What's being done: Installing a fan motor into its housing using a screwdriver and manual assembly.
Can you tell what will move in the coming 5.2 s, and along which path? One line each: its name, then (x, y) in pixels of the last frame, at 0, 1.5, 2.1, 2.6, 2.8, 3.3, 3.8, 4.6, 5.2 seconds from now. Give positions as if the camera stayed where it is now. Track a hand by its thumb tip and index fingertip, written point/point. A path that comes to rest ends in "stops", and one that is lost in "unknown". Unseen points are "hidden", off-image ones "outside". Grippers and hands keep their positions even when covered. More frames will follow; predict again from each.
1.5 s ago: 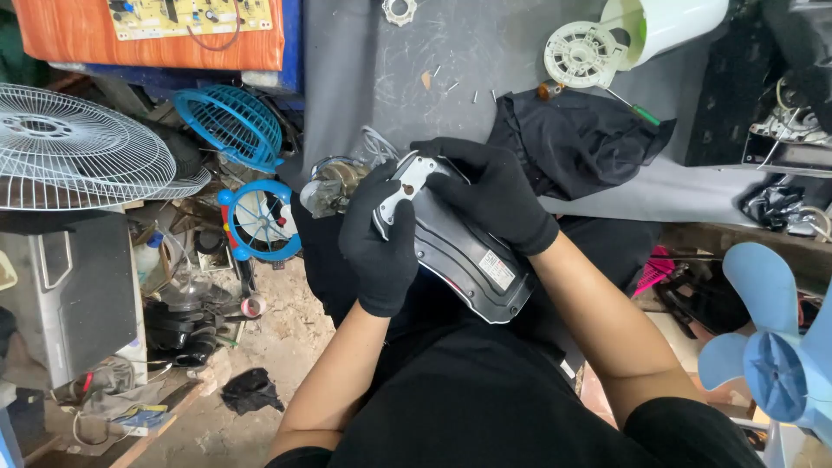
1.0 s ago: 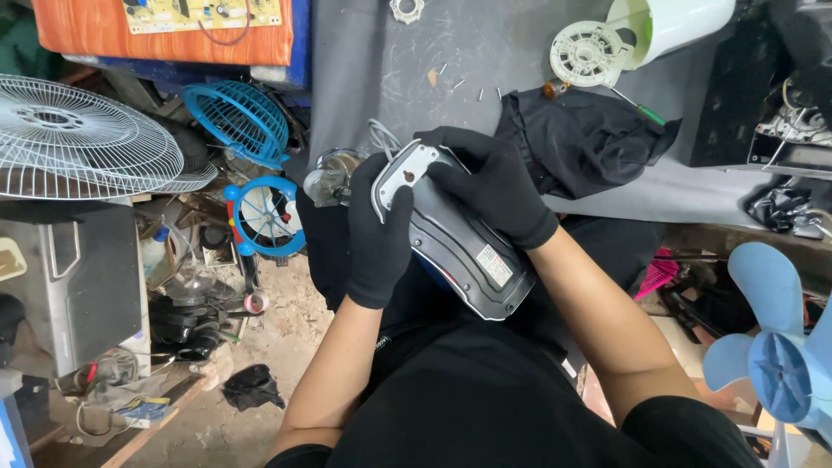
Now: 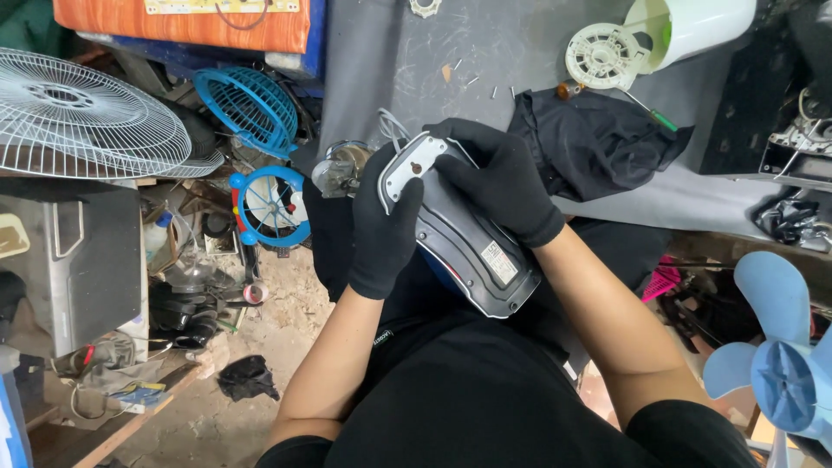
black and blue fan base housing: (467, 233) (465, 230) (462, 233) (460, 232) (457, 233) (455, 240) (449, 226) (449, 229) (466, 235)
metal mounting plate with keyhole: (412, 165) (409, 165) (407, 166) (404, 167) (400, 168) (395, 172) (379, 167) (381, 169) (404, 172)
small silver screw: (512, 92) (512, 92) (512, 92) (512, 92) (512, 92) (512, 92) (512, 92) (508, 86) (424, 151)
left hand: (418, 175)/(396, 143) (414, 171)/(396, 144) (417, 174)/(395, 147) (411, 172)/(393, 147) (408, 173)/(388, 148) (406, 176)/(385, 155) (389, 170)/(366, 147) (393, 171)/(376, 150) (413, 178)/(393, 153)
right hand: (427, 156)/(430, 125) (431, 158)/(429, 128) (430, 160)/(426, 127) (426, 157)/(422, 126) (421, 159)/(419, 128) (421, 164)/(416, 134) (465, 123)/(455, 101) (511, 70)/(514, 62) (429, 147)/(423, 129)

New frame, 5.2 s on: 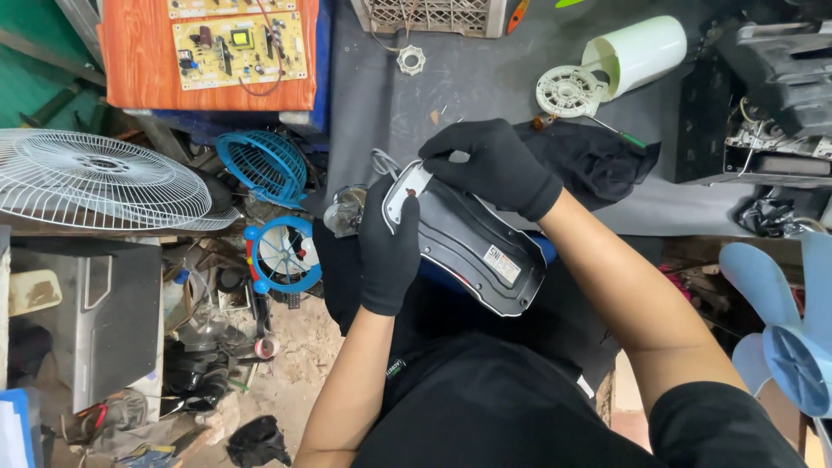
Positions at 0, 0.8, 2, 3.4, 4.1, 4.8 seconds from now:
black and blue fan base housing: (465, 241) (466, 240) (464, 238) (449, 236) (459, 238) (467, 239)
metal mounting plate with keyhole: (406, 190) (407, 187) (402, 187) (381, 191) (397, 190) (412, 189)
small silver screw: hidden hidden hidden hidden (494, 128) (442, 168)
left hand: (414, 193)/(396, 175) (418, 191)/(397, 169) (414, 188)/(392, 169) (394, 189)/(369, 172) (408, 193)/(388, 176) (420, 196)/(401, 175)
right hand: (425, 163)/(419, 148) (425, 170)/(423, 163) (427, 172)/(418, 168) (477, 141)/(482, 129) (492, 129)/(495, 123) (448, 172)/(443, 164)

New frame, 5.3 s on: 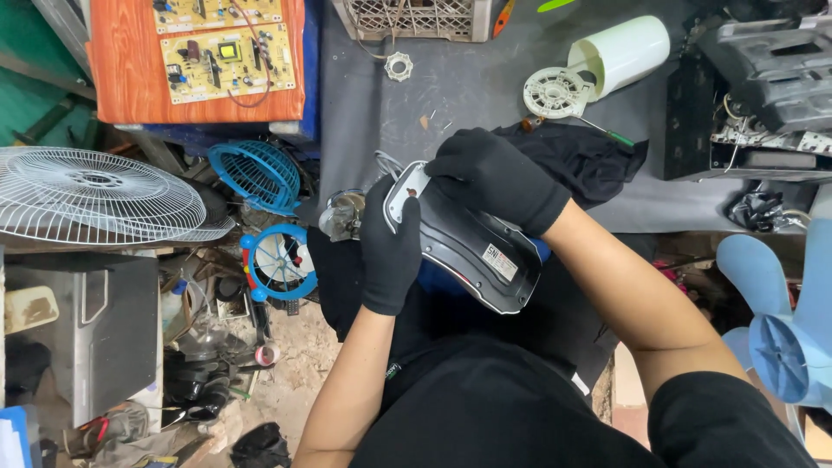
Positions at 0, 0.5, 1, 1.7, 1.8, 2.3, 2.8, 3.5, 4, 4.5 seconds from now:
black and blue fan base housing: (462, 239) (461, 239) (462, 239) (450, 232) (451, 231) (465, 228) (472, 226) stops
metal mounting plate with keyhole: (407, 190) (405, 192) (407, 190) (387, 186) (387, 184) (405, 168) (420, 160) stops
amber-handled screwdriver: (532, 124) (532, 124) (532, 124) (537, 111) (538, 108) (541, 100) (467, 121) (469, 121) (463, 133) (470, 130)
left hand: (415, 197)/(394, 175) (410, 197)/(391, 177) (413, 198)/(391, 177) (396, 191)/(377, 173) (395, 188)/(376, 172) (413, 173)/(392, 156) (431, 163)/(408, 147) stops
right hand: (432, 178)/(430, 176) (425, 171)/(422, 162) (426, 173)/(425, 166) (508, 126)/(511, 106) (523, 132)/(529, 123) (531, 103)/(543, 83) (484, 109)/(485, 78) (486, 108)/(488, 73) (457, 122)/(452, 92) (467, 123)/(469, 91)

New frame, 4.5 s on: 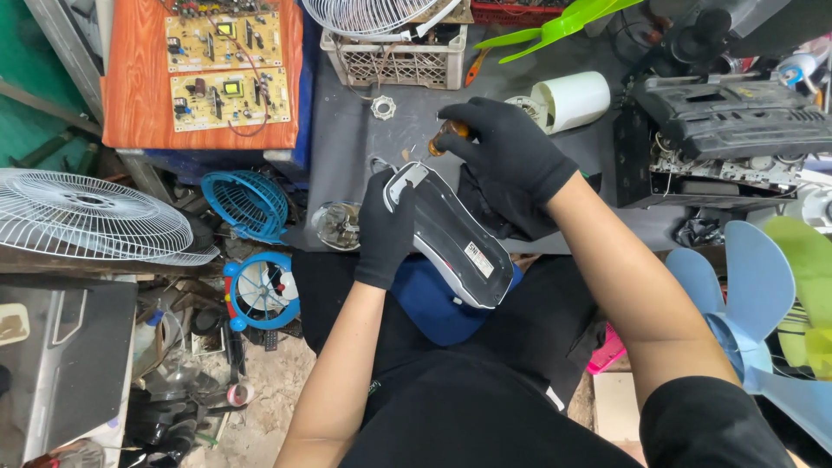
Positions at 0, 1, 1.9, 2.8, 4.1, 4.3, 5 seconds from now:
amber-handled screwdriver: (442, 142) (432, 141) (427, 138) (427, 141) (423, 142) (423, 142) (432, 144)
left hand: (413, 180)/(396, 167) (399, 183)/(382, 169) (400, 182)/(383, 170) (406, 182)/(389, 168) (396, 183)/(379, 171) (400, 186)/(385, 173) (405, 187)/(387, 173)
right hand: (440, 137)/(441, 112) (434, 145)/(432, 118) (433, 137)/(423, 104) (437, 143)/(415, 106) (424, 139)/(421, 115) (428, 131)/(417, 111) (428, 142)/(429, 123)

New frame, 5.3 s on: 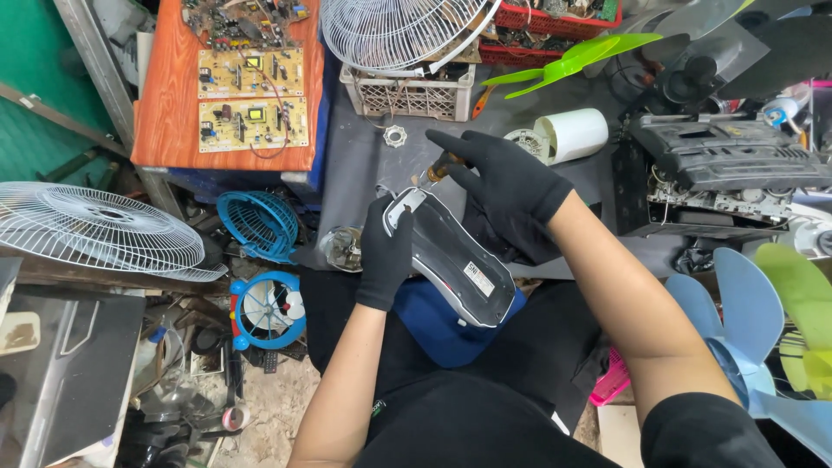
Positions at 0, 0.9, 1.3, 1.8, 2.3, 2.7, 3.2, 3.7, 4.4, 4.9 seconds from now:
right hand: (444, 167)/(430, 137) (442, 161)/(441, 149) (453, 169)/(437, 144) (446, 172)/(436, 146) (447, 170)/(436, 151) (442, 171)/(439, 150) (438, 176)/(440, 152) (439, 174)/(443, 157) (447, 177)/(436, 152) (446, 172)/(432, 149)

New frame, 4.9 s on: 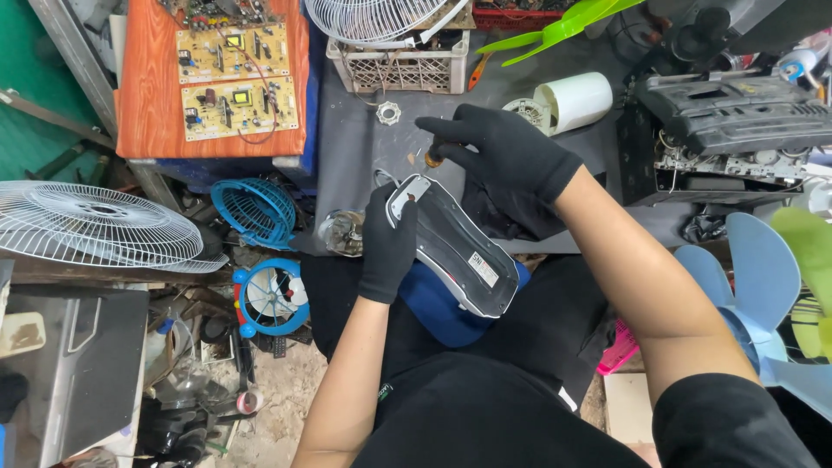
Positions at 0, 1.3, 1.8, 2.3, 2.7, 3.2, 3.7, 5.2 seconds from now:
right hand: (441, 151)/(426, 127) (442, 154)/(436, 128) (433, 159)/(431, 128) (434, 156)/(424, 126) (426, 155)/(420, 135) (427, 160)/(431, 140) (433, 148)/(441, 146) (433, 147)/(419, 122)

